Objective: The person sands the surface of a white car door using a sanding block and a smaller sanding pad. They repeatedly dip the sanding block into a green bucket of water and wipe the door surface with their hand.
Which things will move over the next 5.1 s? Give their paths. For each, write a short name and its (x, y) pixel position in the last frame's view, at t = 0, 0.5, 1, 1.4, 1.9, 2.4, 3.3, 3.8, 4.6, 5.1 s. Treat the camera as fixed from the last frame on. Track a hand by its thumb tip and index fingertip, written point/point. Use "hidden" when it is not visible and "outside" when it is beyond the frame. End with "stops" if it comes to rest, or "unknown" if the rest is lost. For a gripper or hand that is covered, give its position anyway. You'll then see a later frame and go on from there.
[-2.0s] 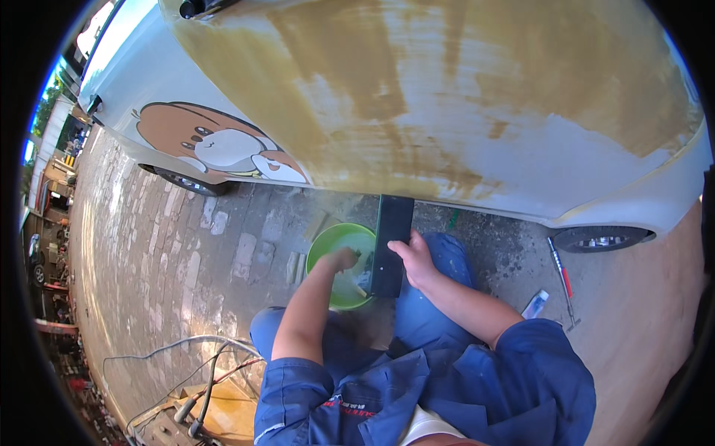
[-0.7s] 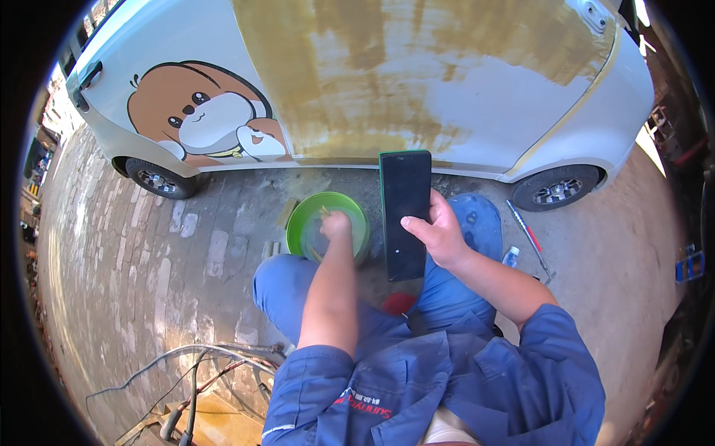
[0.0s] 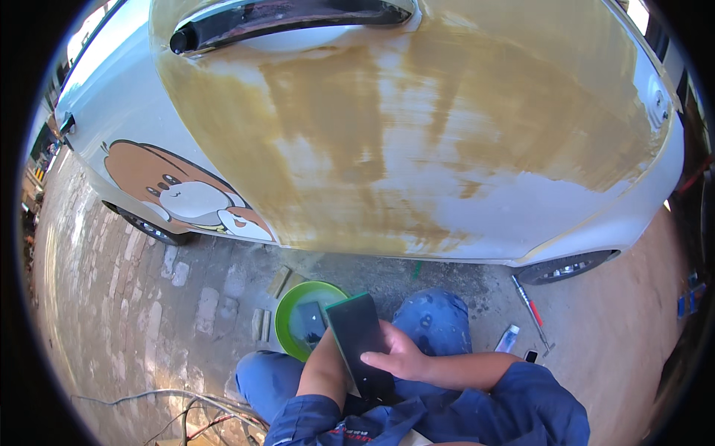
long black and green sanding block: (361, 343) (388, 340) (398, 330) (382, 325) (374, 321) (375, 319) (372, 317) (374, 314) (373, 305) (366, 306)
folded black sandpaper with yellow backing: (321, 266) (328, 219) (370, 78) (395, 53) (395, 57) (401, 56) (424, 25) (424, 52) (340, 297) (344, 291)
left hand: (345, 306)/(338, 303) (318, 241)/(322, 212) (377, 96)/(402, 52) (382, 94)/(386, 43) (394, 93)/(394, 40) (412, 86)/(404, 31) (448, 66)/outside (444, 79)/(408, 9) (349, 290)/(349, 278) (365, 293)/(366, 282)
right hand: (362, 356)/(355, 326) (387, 357)/(379, 322) (394, 346)/(391, 308) (380, 336)/(376, 304) (372, 330)/(367, 298) (373, 328)/(369, 296) (370, 326)/(366, 295) (371, 321)/(368, 295) (370, 305)/(369, 283) (469, 19)/(464, 7)

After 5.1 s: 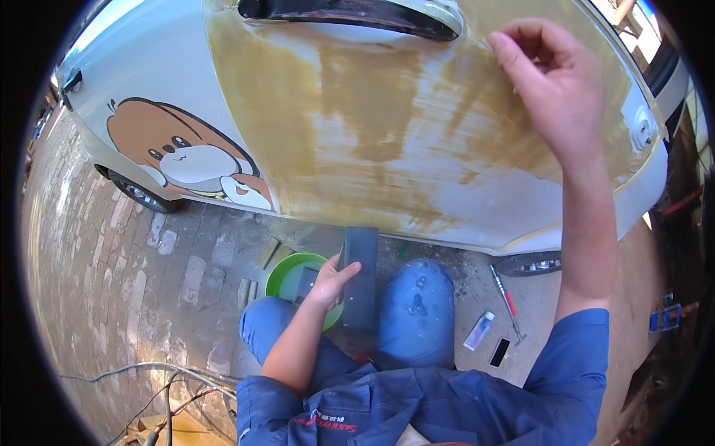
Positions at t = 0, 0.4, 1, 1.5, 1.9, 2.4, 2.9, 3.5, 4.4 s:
long black and green sanding block: (359, 278) (359, 280) (361, 281) (361, 279) (360, 279) (359, 276) (341, 262) (330, 285) (398, 283)
folded black sandpaper with yellow backing: (338, 262) (340, 259) (342, 256) (342, 254) (342, 254) (341, 251) hidden hidden (485, 97)
left hand: (359, 265)/(359, 255) (359, 267)/(359, 259) (361, 269)/(361, 262) (361, 268)/(361, 259) (360, 269)/(360, 260) (360, 262)/(360, 255) (320, 251)/(327, 254) (338, 282)/(331, 282) (471, 104)/(521, 96)
right hand: (496, 44)/(495, 33) (473, 19)/(491, 29) (480, 9)/(493, 20) (486, 40)/(462, 7) (503, 41)/(471, 18) (467, 140)/(447, 121) (340, 262)/(350, 248) (344, 301)/(342, 273) (397, 305)/(402, 269)

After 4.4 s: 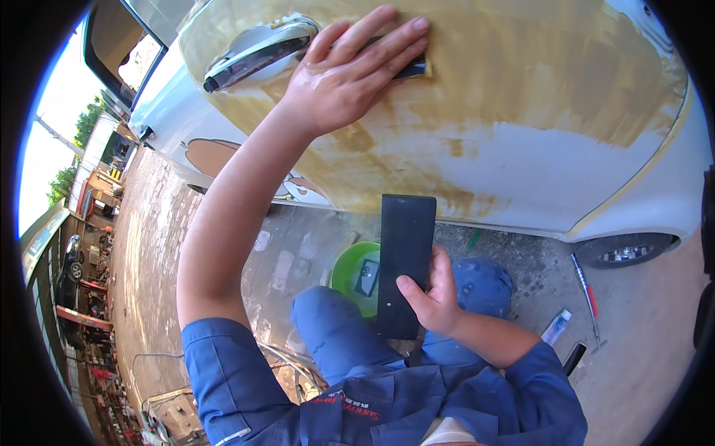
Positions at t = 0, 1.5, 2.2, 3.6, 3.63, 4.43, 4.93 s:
long black and green sanding block: (404, 264) (373, 273) (361, 280) (369, 276) (369, 277) (376, 283) (370, 276)
folded black sandpaper with yellow backing: (400, 60) (370, 73) (532, 57) (358, 96) (360, 96) (543, 106) (545, 127)
left hand: (398, 73)/(437, 38) (367, 89)/(380, 44) (518, 65)/(547, 29) (400, 126)/(386, 56) (409, 127)/(399, 55) (509, 138)/(545, 84) (510, 150)/(537, 101)
right hand: (398, 285)/(412, 251) (373, 281)/(376, 258) (364, 288)/(364, 265) (371, 285)/(371, 263) (371, 285)/(371, 264) (367, 275)/(370, 258) (370, 275)/(372, 254)

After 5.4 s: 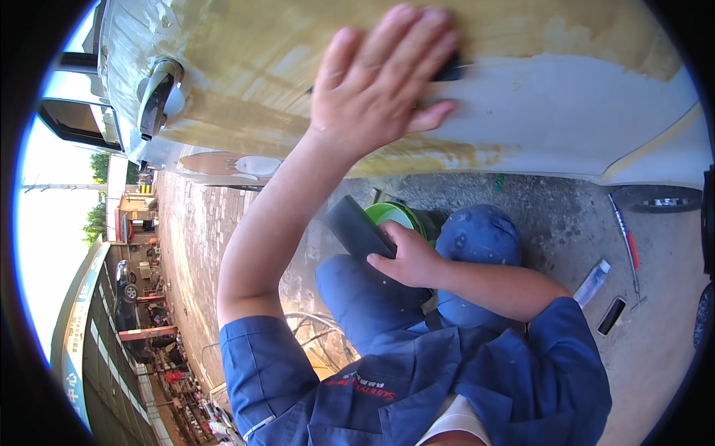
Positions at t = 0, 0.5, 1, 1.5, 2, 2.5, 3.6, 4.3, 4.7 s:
long black and green sanding block: (374, 245) (376, 247) (373, 242) (397, 265) (387, 260) (376, 256) (375, 251) (382, 252) (386, 253)
folded black sandpaper with yellow backing: (438, 69) (368, 90) (408, 91) (546, 92) (566, 111) (651, 99) (639, 82) (626, 90) (554, 79)
left hand: (450, 105)/(449, 36) (408, 115)/(373, 47) (432, 113)/(435, 53) (511, 112)/(542, 65) (529, 121)/(568, 87) (604, 105)/(656, 74) (604, 100)/(643, 65) (597, 110)/(639, 67) (542, 103)/(593, 61)

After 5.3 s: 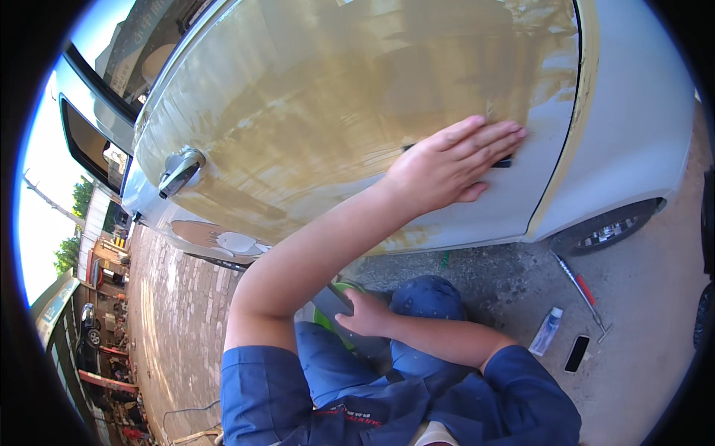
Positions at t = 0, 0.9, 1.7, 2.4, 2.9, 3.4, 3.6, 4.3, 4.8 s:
long black and green sanding block: (345, 318) (343, 308) (352, 309) (353, 301) (358, 295) (341, 306) (332, 311) (333, 354) (321, 337)
folded black sandpaper with yellow backing: (497, 161) (398, 174) (428, 176) (297, 279) (312, 271) (327, 264) (319, 269) (323, 307) (314, 299)
left hand: (472, 183)/(503, 141) (403, 190)/(406, 147) (417, 188)/(434, 161) (281, 280)/(285, 273) (335, 283)/(344, 283) (366, 300)/(374, 300) (355, 303)/(363, 303) (271, 208)/(281, 197) (349, 302)/(354, 300)
right hand: (339, 316)/(344, 293) (339, 313)/(347, 290) (348, 308)/(358, 287) (350, 304)/(341, 286) (353, 300)/(355, 284) (340, 320)/(340, 294) (333, 327)/(329, 302) (340, 365)/(333, 335) (327, 355)/(324, 325)

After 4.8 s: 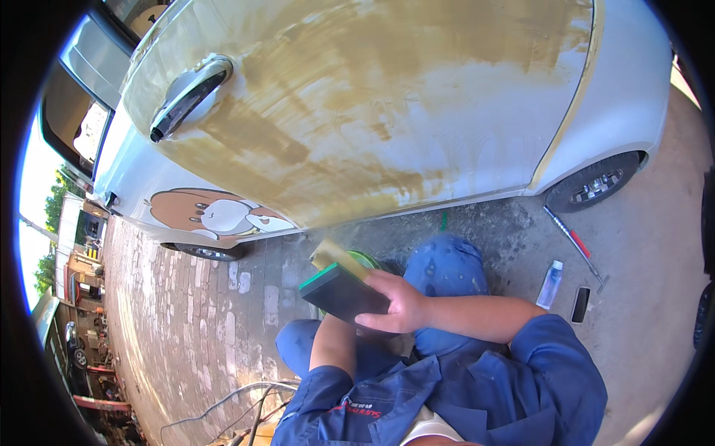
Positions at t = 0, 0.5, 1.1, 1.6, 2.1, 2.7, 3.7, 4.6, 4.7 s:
long black and green sanding block: (351, 301) (348, 293) (360, 303) (353, 305) (363, 294) (365, 278) (368, 275) (364, 264) (362, 264)
folded black sandpaper with yellow backing: (337, 256) (332, 251) (341, 257) (339, 259) (344, 248) (349, 234) (355, 234) (339, 220) (337, 219)
left hand: (347, 276)/(353, 274) (343, 260)/(350, 257) (245, 174)/(239, 168) (325, 105)/(299, 60) (403, 149)/(414, 115) (474, 80)/(477, 19) (345, 97)/(304, 49) (348, 243)/(368, 235) (349, 243)/(366, 236)
right hand: (361, 321)/(351, 287) (357, 312)/(347, 286) (367, 319)/(355, 287) (369, 325)/(361, 289) (374, 312)/(363, 281) (366, 295)/(360, 269) (366, 284)/(361, 264) (359, 267)/(352, 250) (359, 266)/(351, 249)

